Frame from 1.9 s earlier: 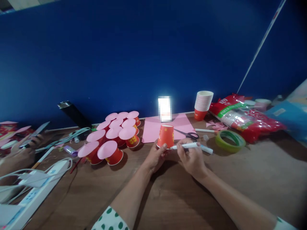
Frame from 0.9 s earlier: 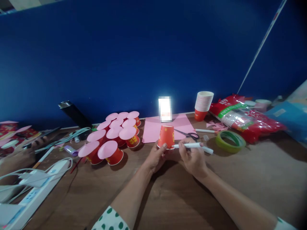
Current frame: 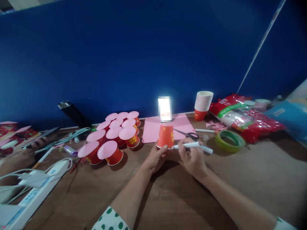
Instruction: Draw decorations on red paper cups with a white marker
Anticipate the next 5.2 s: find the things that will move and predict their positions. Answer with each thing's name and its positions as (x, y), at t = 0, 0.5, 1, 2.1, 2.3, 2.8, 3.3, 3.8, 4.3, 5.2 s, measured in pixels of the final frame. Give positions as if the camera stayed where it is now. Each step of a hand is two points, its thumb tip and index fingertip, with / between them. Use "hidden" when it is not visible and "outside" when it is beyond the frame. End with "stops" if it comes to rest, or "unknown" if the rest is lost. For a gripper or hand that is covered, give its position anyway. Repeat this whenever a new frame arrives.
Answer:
left hand: (168, 145)/(168, 138) (169, 146)/(170, 138) (163, 141)/(165, 136) (167, 143)/(169, 138) (167, 143)/(169, 138) (164, 142)/(168, 138) (165, 142)/(169, 139) (166, 143)/(170, 140) (164, 141)/(168, 138) (168, 144)/(169, 138)

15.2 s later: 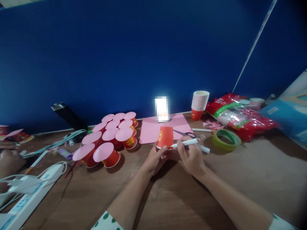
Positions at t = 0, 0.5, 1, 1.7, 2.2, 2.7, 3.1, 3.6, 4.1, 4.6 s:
white marker: (185, 143) (184, 143) (185, 143) (185, 142) (184, 143) (186, 142) (185, 143) (186, 143) (187, 142) (194, 141)
right hand: (179, 141)/(178, 145) (179, 141)/(179, 145) (180, 141)/(179, 145) (180, 140)/(180, 145) (179, 142)/(178, 145) (181, 140)/(180, 144) (180, 141)/(179, 146) (180, 140)/(180, 144) (182, 140)/(180, 144) (188, 138)/(185, 142)

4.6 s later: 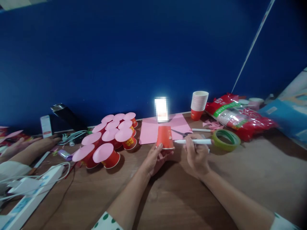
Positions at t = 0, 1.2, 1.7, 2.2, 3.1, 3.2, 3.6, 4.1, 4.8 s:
red paper cup with gold print: (165, 137) (162, 139) (157, 138) (157, 138) (156, 139) (157, 141) (159, 141) stops
white marker: (193, 141) (177, 147) (174, 148) stops
left hand: (163, 144)/(167, 140) (163, 145)/(159, 136) (156, 142)/(156, 139) (155, 142)/(156, 139) (155, 144)/(155, 141) (156, 145)/(156, 142) (158, 146)/(158, 140) (159, 146)/(157, 140) (165, 151)/(159, 138)
right hand: (188, 138)/(185, 142) (172, 147)/(171, 138) (171, 148)/(170, 139) stops

